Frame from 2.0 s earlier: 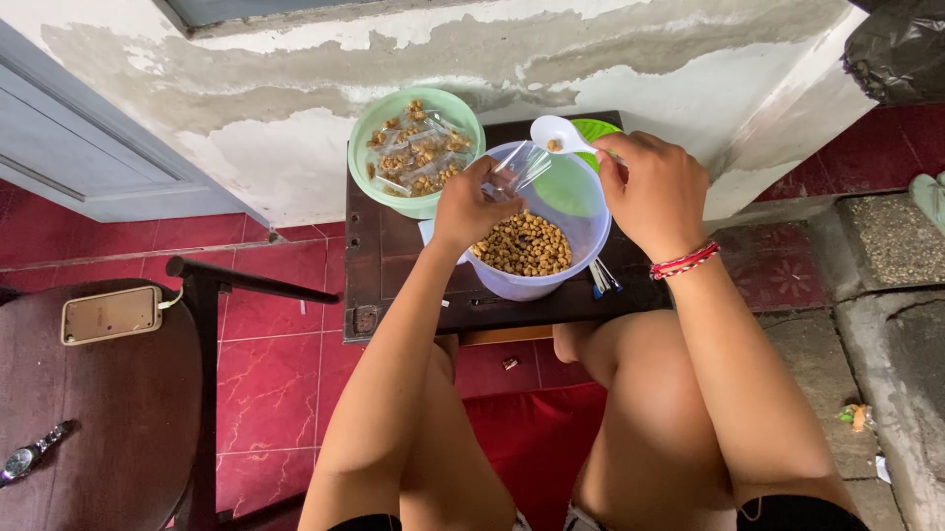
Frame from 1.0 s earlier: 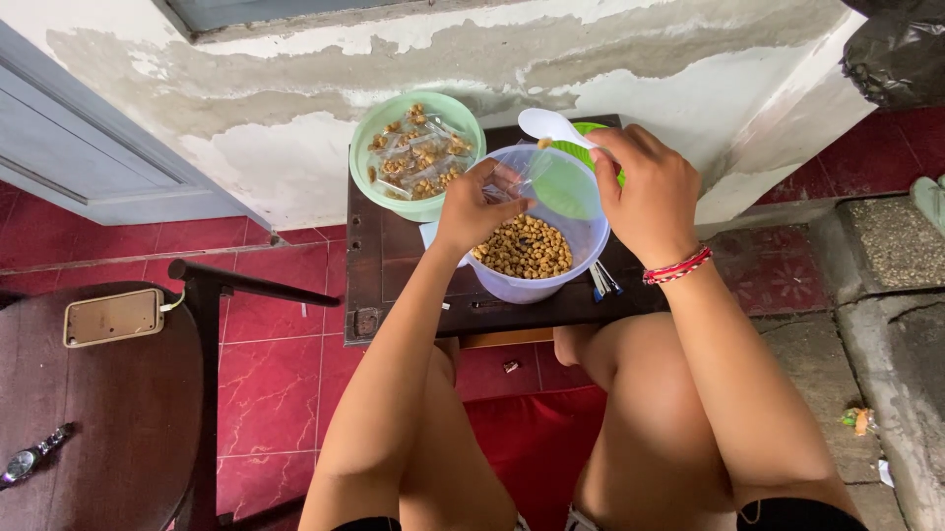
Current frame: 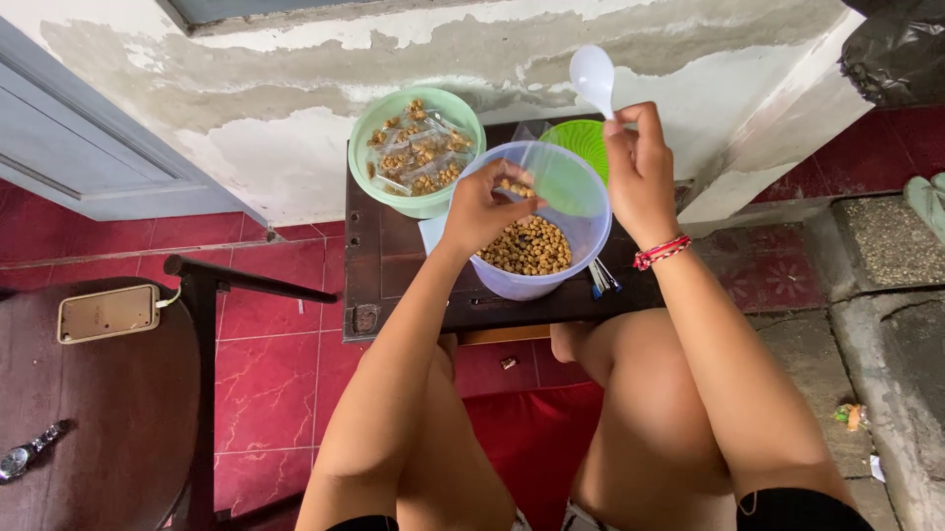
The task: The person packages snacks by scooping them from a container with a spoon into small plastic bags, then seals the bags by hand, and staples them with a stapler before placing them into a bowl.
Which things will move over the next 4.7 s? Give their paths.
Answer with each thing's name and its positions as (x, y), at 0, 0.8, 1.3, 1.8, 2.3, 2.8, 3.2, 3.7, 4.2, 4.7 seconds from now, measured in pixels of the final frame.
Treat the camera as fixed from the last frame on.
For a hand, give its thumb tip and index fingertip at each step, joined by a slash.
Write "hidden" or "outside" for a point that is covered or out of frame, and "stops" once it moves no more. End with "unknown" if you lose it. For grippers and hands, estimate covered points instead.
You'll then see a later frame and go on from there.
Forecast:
white plastic spoon: (602, 99) (528, 251) (530, 264) (537, 238) (566, 207) (583, 194) (599, 151) (592, 139) (588, 139) (582, 141)
small clear plastic snack bag: (526, 165) (491, 162) (489, 161) (500, 153) (503, 157) (507, 160) (519, 177) (533, 179) stops
left hand: (542, 204)/(527, 180) (506, 190)/(502, 173) (503, 182)/(499, 174) (516, 167)/(508, 157) (523, 183)/(514, 165) (525, 190)/(516, 174) (539, 214)/(535, 192) (548, 230)/(546, 206) stops
right hand: (617, 127)/(614, 130) (532, 239)/(536, 245) (544, 247)/(538, 259) (569, 228)/(574, 238) (601, 200)/(598, 212) (619, 191)/(615, 200) (633, 161)/(626, 164) (626, 151)/(618, 152) (624, 149)/(616, 152) (616, 153)/(611, 150)

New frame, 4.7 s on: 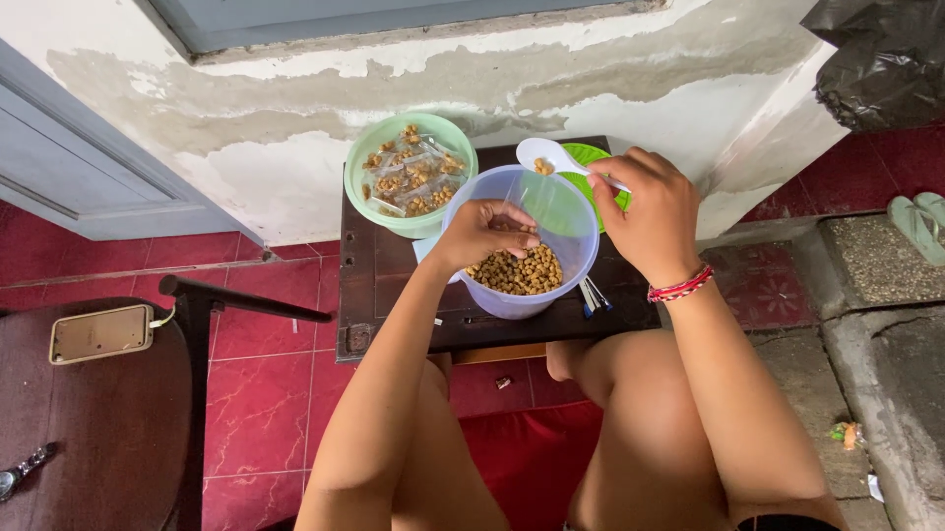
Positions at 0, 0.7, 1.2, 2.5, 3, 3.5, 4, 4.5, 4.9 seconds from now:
white plastic spoon: (565, 165) (578, 154) (520, 258) (516, 276) (509, 282) (505, 282) (508, 273) (523, 247) (567, 184)
small clear plastic snack bag: (521, 201) (520, 202) (488, 183) (480, 185) (489, 195) (489, 196) (489, 194) (475, 177) (498, 205)
left hand: (538, 249)/(537, 226) (531, 236)/(530, 221) (501, 214)/(496, 192) (459, 176)/(482, 185) (473, 181)/(497, 195) (478, 185)/(498, 197) (480, 186)/(499, 196) (487, 185)/(487, 180) (513, 230)/(508, 211)
right hand: (598, 177)/(593, 174) (604, 170)/(603, 166) (538, 250)/(532, 256) (531, 261)/(525, 270) (520, 269)/(518, 278) (513, 274)/(514, 282) (522, 263)/(518, 269) (548, 243)/(545, 243) (592, 191)/(591, 192)

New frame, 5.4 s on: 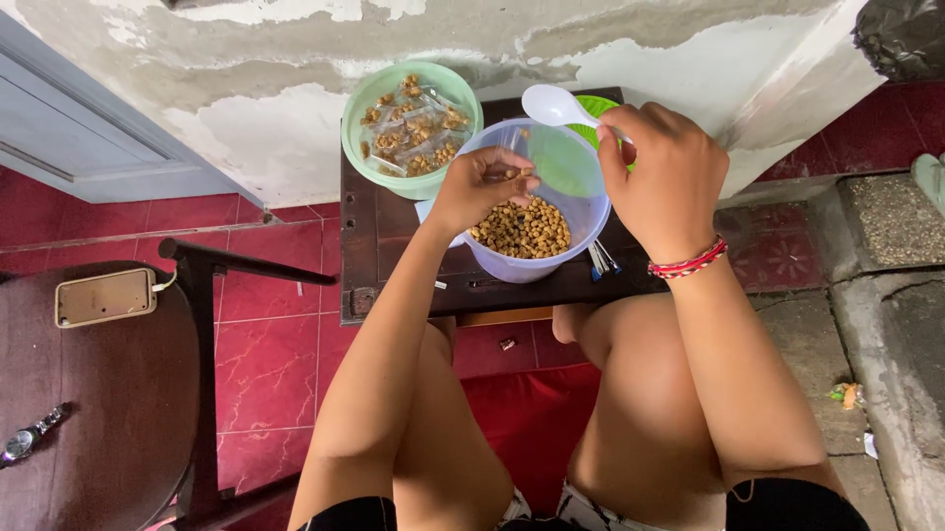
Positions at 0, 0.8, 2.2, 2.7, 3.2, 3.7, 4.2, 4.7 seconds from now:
white plastic spoon: (577, 115) (530, 237) (518, 244) (522, 239) (524, 230) (530, 204) (589, 124) (582, 111)
small clear plastic snack bag: (512, 155) (498, 137) (498, 143) (496, 140) (493, 134) (484, 129) (518, 154) (527, 155)
left hand: (537, 185)/(533, 169) (516, 154)/(513, 141) (517, 165)/(516, 151) (512, 165)/(510, 150) (511, 154)/(507, 142) (506, 148)/(500, 135) (530, 184)/(529, 171) (541, 185)/(541, 171)
right hand: (609, 131)/(606, 129) (551, 220)/(544, 227) (533, 234)/(530, 240) (538, 224)/(539, 233) (547, 218)/(545, 223) (554, 196)/(549, 197) (620, 130)/(611, 133) (617, 125)/(608, 130)

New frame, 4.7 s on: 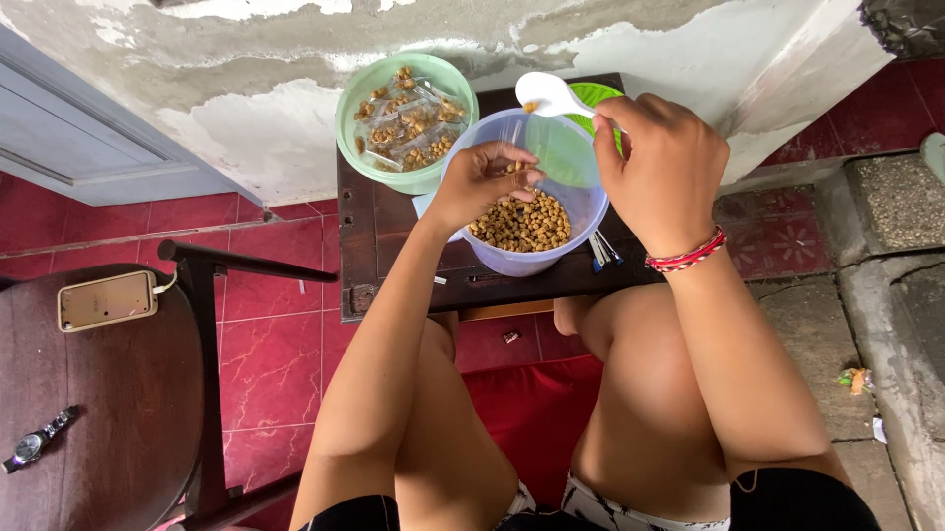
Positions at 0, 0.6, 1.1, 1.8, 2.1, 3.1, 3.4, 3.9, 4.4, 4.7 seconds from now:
white plastic spoon: (571, 103) (576, 129) (526, 224) (511, 224) stops
small clear plastic snack bag: (520, 149) (494, 117) (495, 116) (517, 144) (531, 155) (528, 163) (533, 164) (529, 160) (534, 161) (536, 163)
left hand: (535, 179)/(534, 165) (520, 142)/(518, 132) (513, 144)/(508, 139) (536, 164)/(530, 145) (535, 154)/(529, 138) (516, 142)/(519, 150) (521, 140)/(526, 146) (507, 143)/(518, 125) stops
right hand: (610, 116)/(601, 121) (602, 136)/(602, 137) (546, 214)/(543, 218) (529, 132)/(526, 131) (533, 135)/(531, 131) (537, 137)/(535, 133) (540, 137)/(538, 132) (543, 139)/(534, 122) (554, 127)/(543, 115) (554, 129)/(544, 115)

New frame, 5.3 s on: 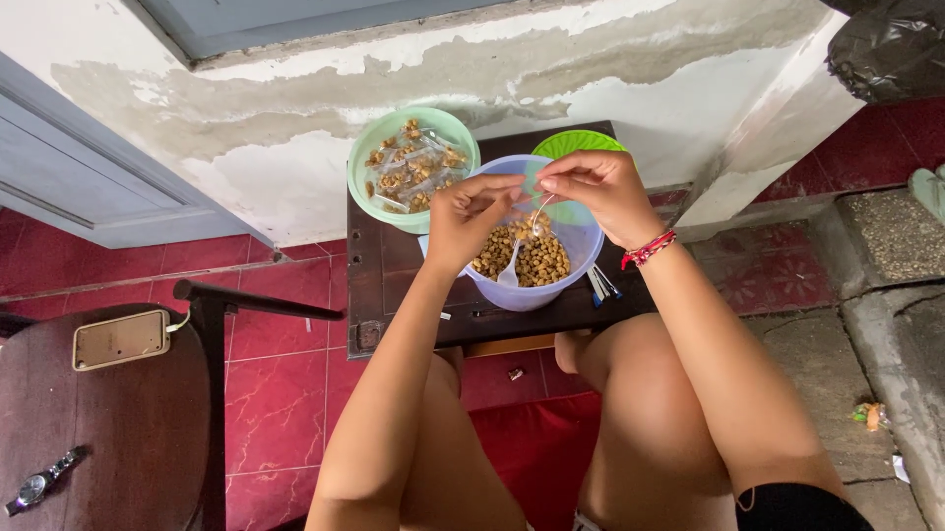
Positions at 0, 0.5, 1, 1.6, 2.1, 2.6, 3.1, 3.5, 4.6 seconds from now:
left hand: (518, 194)/(528, 175) (523, 199)/(522, 189) (519, 196)/(523, 193) (522, 203)/(529, 198) (519, 205)/(521, 202) (518, 198)/(524, 198) (518, 206)/(520, 204) (513, 210)/(521, 197) (519, 191)/(530, 182)
right hand: (544, 184)/(540, 172) (536, 189)/(534, 176) (536, 191)/(531, 177) (535, 195)/(532, 191) (532, 200)/(530, 194) (542, 193)/(539, 192) (540, 197)/(537, 196) (540, 197)/(537, 195) (548, 185)/(546, 178)

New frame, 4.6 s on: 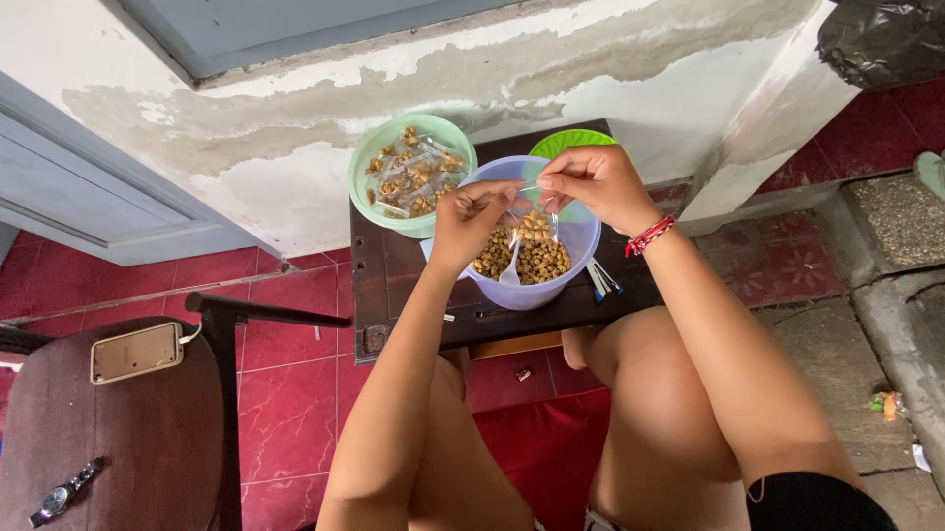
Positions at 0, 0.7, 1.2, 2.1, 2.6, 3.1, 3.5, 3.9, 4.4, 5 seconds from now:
small clear plastic snack bag: (533, 215) (530, 213) (534, 209) (526, 214) (527, 210) (526, 218) (526, 224) (529, 227) (530, 223) (535, 234)
left hand: (513, 191)/(524, 181) (509, 189)/(518, 181) (508, 188)/(516, 173) (506, 196)/(516, 189) (515, 194)/(507, 165) (522, 209)/(519, 203) (522, 209)/(523, 203) (523, 212)/(526, 213) (519, 205)/(520, 201) (523, 221)/(527, 212)
right hand: (541, 183)/(539, 177) (539, 186)/(531, 171) (543, 178)/(536, 170) (545, 186)/(537, 177) (536, 194)/(532, 173) (531, 203)/(526, 186) (529, 211)/(521, 197) (534, 209)/(526, 202) (536, 200)/(527, 194) (538, 208)/(533, 201)

